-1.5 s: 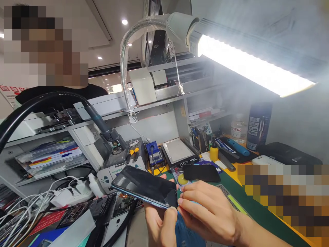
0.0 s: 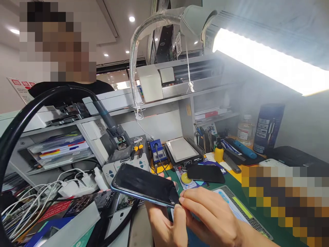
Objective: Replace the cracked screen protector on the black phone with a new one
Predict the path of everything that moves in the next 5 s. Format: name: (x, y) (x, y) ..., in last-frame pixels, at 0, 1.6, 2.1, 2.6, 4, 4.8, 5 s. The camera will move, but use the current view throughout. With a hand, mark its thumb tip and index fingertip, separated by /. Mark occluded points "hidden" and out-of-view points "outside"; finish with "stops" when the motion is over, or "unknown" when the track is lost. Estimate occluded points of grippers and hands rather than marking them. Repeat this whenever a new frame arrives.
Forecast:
black phone with blue frame and cracked protector: (145, 185) (144, 187) (154, 182) hidden (163, 184) (156, 182) (154, 182)
right hand: (187, 210)/(181, 205) (188, 212)/(181, 206) (189, 214)/(185, 198) (186, 212)/(184, 179) (187, 196)/(190, 195) (187, 194)/(192, 195) (187, 193)/(191, 194)

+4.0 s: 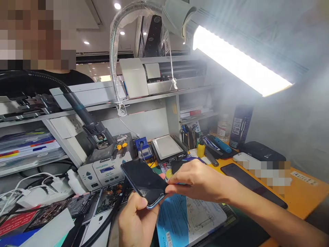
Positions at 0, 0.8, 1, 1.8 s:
black phone with blue frame and cracked protector: (144, 181) (137, 180) (136, 180) (133, 183)
left hand: (148, 196)/(145, 191) (151, 197)/(148, 188) (153, 197)/(148, 189) (155, 198)/(148, 183)

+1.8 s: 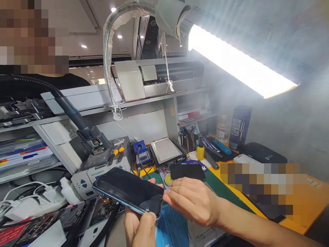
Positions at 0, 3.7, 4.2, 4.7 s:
black phone with blue frame and cracked protector: (129, 192) hidden hidden (136, 195)
right hand: (168, 198)/(167, 199) (172, 204)/(166, 200) stops

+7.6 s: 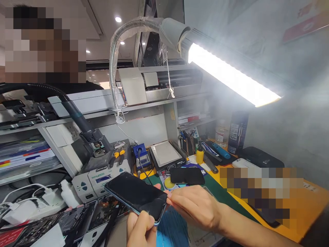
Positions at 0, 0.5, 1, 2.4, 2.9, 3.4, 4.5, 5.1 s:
right hand: (173, 204)/(169, 204) (174, 205)/(168, 206) (172, 205)/(167, 207) (170, 205)/(164, 204) (168, 205)/(164, 205) (170, 202)/(166, 200) (170, 201)/(167, 198) (172, 198)/(167, 197)

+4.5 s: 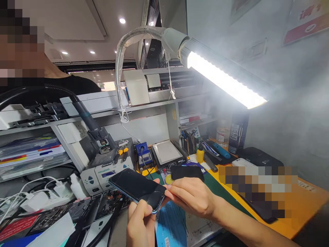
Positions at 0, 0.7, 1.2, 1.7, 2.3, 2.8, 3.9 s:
left hand: (151, 202)/(152, 200) (152, 202)/(150, 206) (151, 201)/(145, 214) (151, 200)/(146, 215) (151, 202)/(149, 210) (150, 201)/(147, 210) (150, 202)/(145, 214)

